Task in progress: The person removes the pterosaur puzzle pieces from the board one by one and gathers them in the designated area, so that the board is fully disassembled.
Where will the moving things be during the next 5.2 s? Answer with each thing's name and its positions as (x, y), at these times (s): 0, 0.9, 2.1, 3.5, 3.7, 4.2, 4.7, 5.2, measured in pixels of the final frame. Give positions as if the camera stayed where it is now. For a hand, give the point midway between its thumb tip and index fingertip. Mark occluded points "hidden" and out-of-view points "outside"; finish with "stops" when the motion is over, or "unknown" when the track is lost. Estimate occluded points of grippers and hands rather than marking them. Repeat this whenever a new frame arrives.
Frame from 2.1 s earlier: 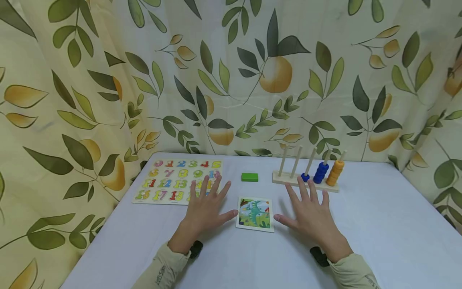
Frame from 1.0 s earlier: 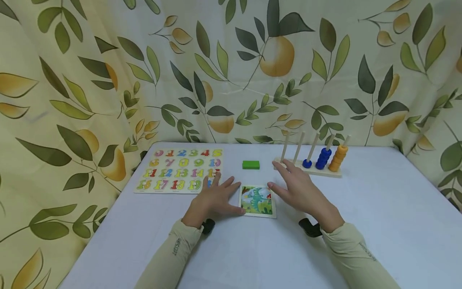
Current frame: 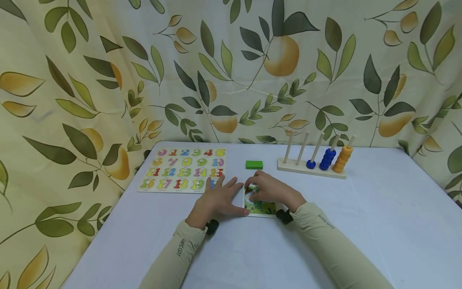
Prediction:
puzzle corner piece with dark foliage: (250, 189) (250, 188) (284, 185) (285, 189) stops
right hand: (255, 194) (255, 192) (296, 181) (295, 186) (288, 183) (264, 192) (264, 196) (268, 189)

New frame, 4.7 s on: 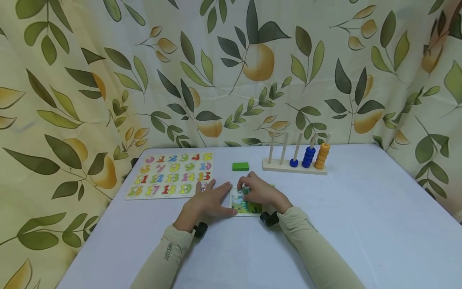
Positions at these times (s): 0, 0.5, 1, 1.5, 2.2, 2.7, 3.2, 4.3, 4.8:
puzzle edge piece with teal wing tip: (245, 190) (247, 189) (264, 184) (285, 183) (283, 188) (281, 188) (283, 188) hidden hidden
right hand: (250, 195) (253, 188) (274, 182) (295, 181) (293, 185) (292, 186) (294, 186) (264, 192) (262, 199)

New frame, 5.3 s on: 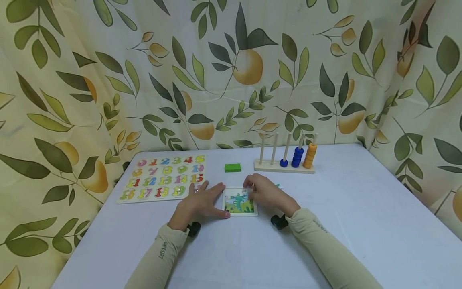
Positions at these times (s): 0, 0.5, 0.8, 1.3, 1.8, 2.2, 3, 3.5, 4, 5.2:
puzzle corner piece with pale sky: (248, 190) (248, 191) (260, 182) (287, 178) (289, 186) stops
right hand: (254, 191) (257, 187) (271, 178) (296, 173) (298, 182) (298, 184) (287, 176) (257, 182) (242, 193) (241, 197)

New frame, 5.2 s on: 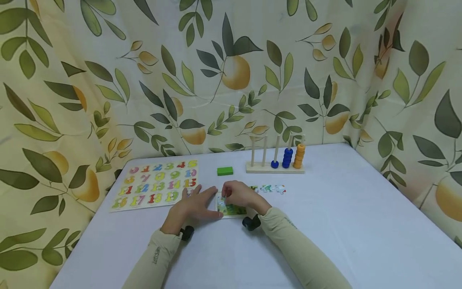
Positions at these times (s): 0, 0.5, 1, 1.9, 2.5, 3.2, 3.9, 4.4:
pale blue puzzle edge piece: (222, 202) (223, 202) (224, 200) (254, 189) (256, 197) stops
right hand: (233, 199) (233, 198) (235, 196) (263, 186) (267, 194) stops

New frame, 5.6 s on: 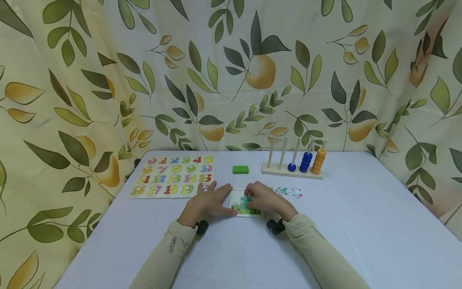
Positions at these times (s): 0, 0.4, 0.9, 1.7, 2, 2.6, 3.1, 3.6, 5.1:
puzzle center piece with teal pterosaur body: (245, 201) (246, 199) (252, 196) (283, 194) (285, 199) (285, 201) stops
right hand: (254, 200) (254, 195) (262, 192) (295, 189) (297, 196) (297, 199) (296, 200) (283, 194) (264, 202)

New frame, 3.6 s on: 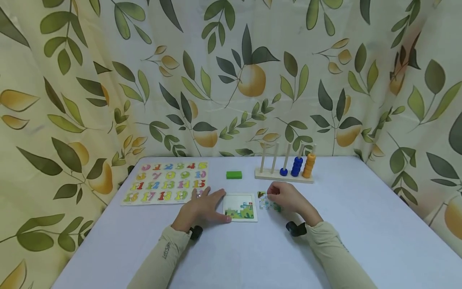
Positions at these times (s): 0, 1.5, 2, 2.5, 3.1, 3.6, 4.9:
puzzle edge piece with pterosaur head: (248, 206) (248, 205) (247, 201) (260, 197) (282, 197) (291, 199) (291, 205)
right hand: (276, 197) (257, 205) (258, 201) (272, 197) (293, 195) (301, 197) (302, 204)

